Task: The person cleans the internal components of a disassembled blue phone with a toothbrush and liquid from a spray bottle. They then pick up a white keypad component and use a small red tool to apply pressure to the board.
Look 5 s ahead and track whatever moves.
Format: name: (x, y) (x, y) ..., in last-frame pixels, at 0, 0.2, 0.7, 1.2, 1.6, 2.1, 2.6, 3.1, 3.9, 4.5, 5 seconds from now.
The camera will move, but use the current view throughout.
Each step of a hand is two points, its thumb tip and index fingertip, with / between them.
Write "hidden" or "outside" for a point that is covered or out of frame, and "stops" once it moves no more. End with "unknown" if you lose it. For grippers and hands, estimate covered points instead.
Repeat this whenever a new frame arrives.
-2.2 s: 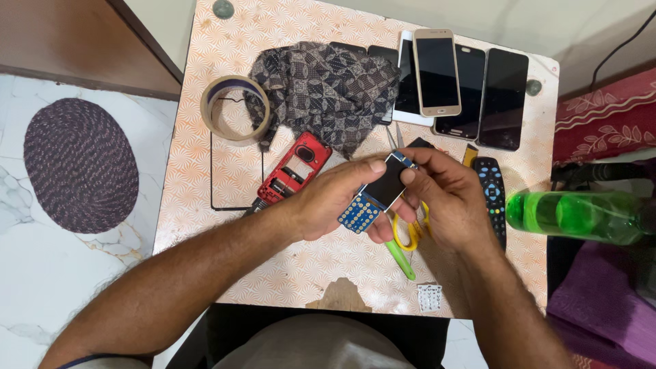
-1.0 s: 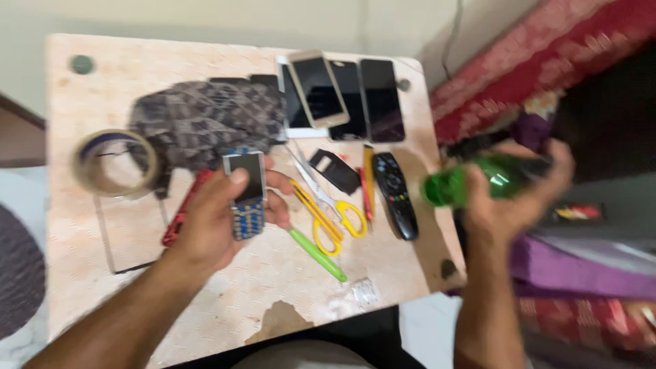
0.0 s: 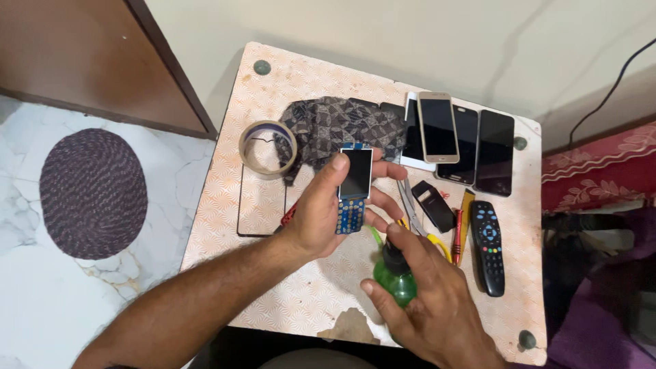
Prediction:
blue phone circuit board with screen: (354, 189) (354, 189) (356, 190) (358, 190) (350, 195) (363, 199) (357, 191) (341, 176) (344, 179) stops
green spray bottle: (397, 275) (388, 269) (389, 272) (394, 276) (607, 243) (578, 249) stops
green toothbrush: (377, 238) (377, 238) (377, 238) (377, 238) (377, 238) (377, 238) (393, 251) (409, 251) (378, 231) (366, 235) (367, 231)
left hand: (338, 152)/(383, 152) (333, 151)/(387, 155) (332, 152)/(389, 157) (335, 151)/(392, 158) (338, 162)/(378, 166) (353, 164)/(392, 172) (341, 155)/(387, 165) (311, 136)/(370, 147) (320, 143)/(372, 153) (318, 144)/(373, 153) (317, 142)/(376, 160)
right hand: (367, 282)/(396, 225) (361, 274)/(388, 218) (363, 275)/(390, 223) (369, 273)/(402, 223) (585, 225)/outside (571, 247)/outside (390, 266)/(398, 254) (407, 267)/(411, 245) (377, 256)/(372, 229) (378, 255)/(367, 229) (383, 243)/(368, 223)

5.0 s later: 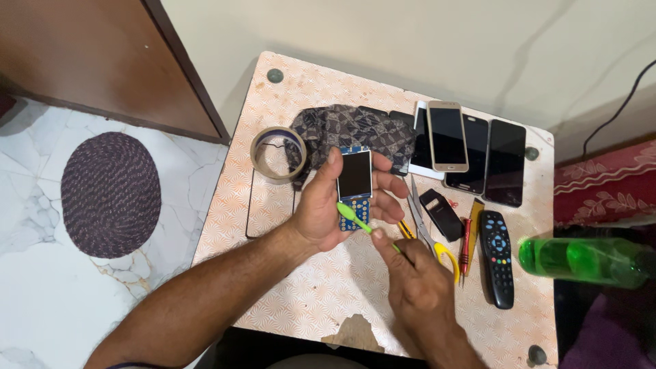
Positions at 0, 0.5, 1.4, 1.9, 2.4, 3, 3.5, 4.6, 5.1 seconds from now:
blue phone circuit board with screen: (355, 188) (355, 188) (356, 188) (355, 190) (359, 193) (362, 196) (362, 198) (364, 196) (373, 199)
green toothbrush: (375, 235) (376, 241) (380, 246) (383, 240) (397, 239) (406, 227) (413, 224) (407, 231) (429, 233)
left hand: (329, 148)/(386, 166) (330, 149)/(382, 167) (333, 153)/(383, 173) (334, 153)/(384, 175) (340, 157)/(386, 177) (352, 162)/(395, 184) (348, 163)/(391, 186) (355, 161)/(398, 180) (365, 159)/(410, 185)
right hand: (393, 249)/(378, 228) (394, 259)/(379, 233) (392, 265)/(380, 238) (397, 261)/(383, 235) (406, 254)/(384, 235) (410, 238)/(403, 226) (415, 239)/(403, 225) (408, 243)/(403, 229) (430, 245)/(421, 226)

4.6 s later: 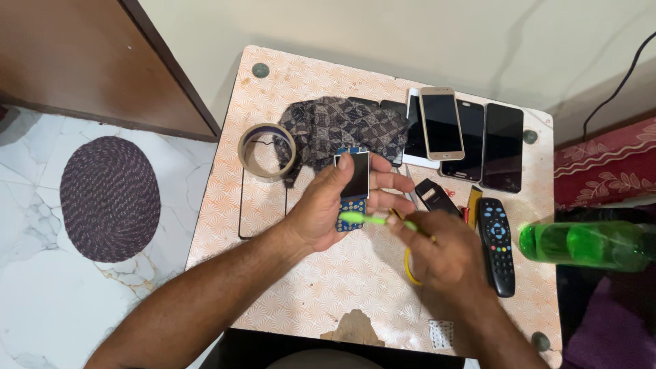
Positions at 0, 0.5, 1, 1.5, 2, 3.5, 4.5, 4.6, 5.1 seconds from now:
blue phone circuit board with screen: (353, 189) (362, 191) (375, 190) (371, 186) (371, 183) (371, 192) (361, 189) (356, 187) (352, 184)
green toothbrush: (387, 222) (402, 217) (417, 218) (413, 218) (395, 240) (403, 223) (417, 224) (387, 238) (380, 237)
left hand: (341, 153)/(387, 169) (350, 151)/(399, 174) (345, 139)/(414, 169) (355, 140)/(408, 164) (353, 138)/(406, 164) (346, 156)/(408, 176) (333, 148)/(396, 169) (330, 145)/(394, 167) (328, 147)/(384, 163)
right hand: (402, 234)/(395, 219) (425, 234)/(413, 216) (431, 232)/(426, 222) (431, 233)/(419, 220) (422, 242)/(408, 233) (411, 232)/(408, 227) (428, 244)/(416, 225) (413, 255)/(396, 234) (402, 255)/(386, 230)

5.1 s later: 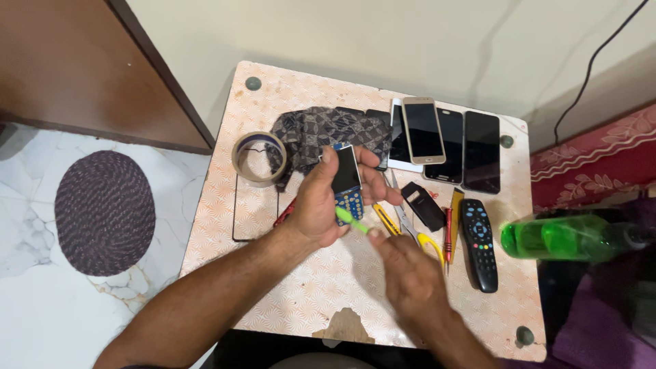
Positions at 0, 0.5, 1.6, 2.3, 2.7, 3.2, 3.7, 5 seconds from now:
blue phone circuit board with screen: (345, 182) (351, 184) (352, 186) (355, 187) (357, 192) (358, 190) (356, 188) (364, 210)
green toothbrush: (372, 234) (383, 216) (378, 228) (399, 215) (394, 225) (378, 228) (375, 236) (398, 215)
left hand: (323, 148)/(375, 163) (322, 143)/(383, 166) (320, 137)/(391, 165) (325, 137)/(393, 168) (347, 153)/(396, 175) (333, 145)/(396, 171) (327, 141)/(396, 171) (349, 152)/(410, 194)
right hand: (394, 250)/(378, 226) (396, 233)/(384, 216) (400, 239)/(378, 225) (408, 229)/(401, 220) (411, 238)/(397, 223) (403, 241)/(382, 221) (402, 248)/(381, 228) (423, 234)/(400, 212)

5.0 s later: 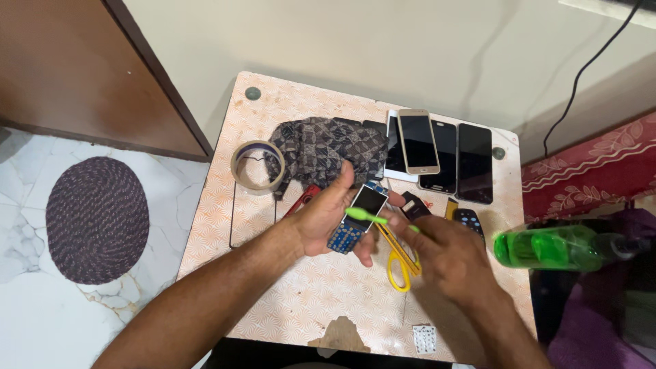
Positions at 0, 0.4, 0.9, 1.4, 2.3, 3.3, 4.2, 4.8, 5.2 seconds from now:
green toothbrush: (391, 221) (389, 219) (386, 220) (395, 227) (409, 208) (410, 224) (403, 219) (459, 199) (424, 254)
left hand: (343, 161)/(402, 202) (343, 164)/(403, 199) (344, 163)/(403, 201) (342, 162)/(401, 199) (367, 233)/(398, 222) (350, 172)/(402, 208) (348, 173)/(401, 211) (337, 166)/(408, 211) (332, 164)/(408, 214)
right hand: (415, 240)/(393, 219) (415, 237)/(391, 215) (407, 234)/(385, 217) (413, 246)/(399, 233) (430, 231)/(413, 205) (418, 246)/(411, 224) (422, 239)/(400, 215) (460, 233)/(467, 202) (431, 281)/(434, 258)

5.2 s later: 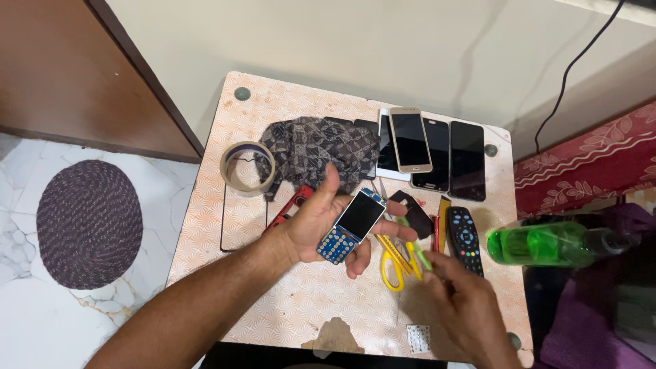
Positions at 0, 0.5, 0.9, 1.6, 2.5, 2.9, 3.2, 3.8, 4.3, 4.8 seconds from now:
green toothbrush: (418, 252) (428, 239) (422, 236) stops
white keypad dome sheet: (418, 338) (418, 338) (418, 338) (425, 340) (389, 233) (387, 244) (378, 236) (379, 244) (381, 249) (430, 240)
left hand: (325, 161)/(403, 211) (367, 210)/(388, 198) (367, 206)/(388, 195) (369, 222)/(388, 202) (364, 210)/(384, 206) (357, 206)/(382, 196) (367, 232)/(385, 204) (368, 242)/(389, 213) (369, 244)/(391, 218) (361, 205)/(381, 212)
right hand: (426, 278)/(429, 255) (428, 265)/(432, 250) (429, 333)/(425, 309) (435, 340)/(439, 330) (402, 250)/(402, 246) (390, 265)/(395, 250) (386, 263)/(387, 243) (398, 250)/(413, 240) (385, 250)/(397, 241) (427, 242)/(434, 236)

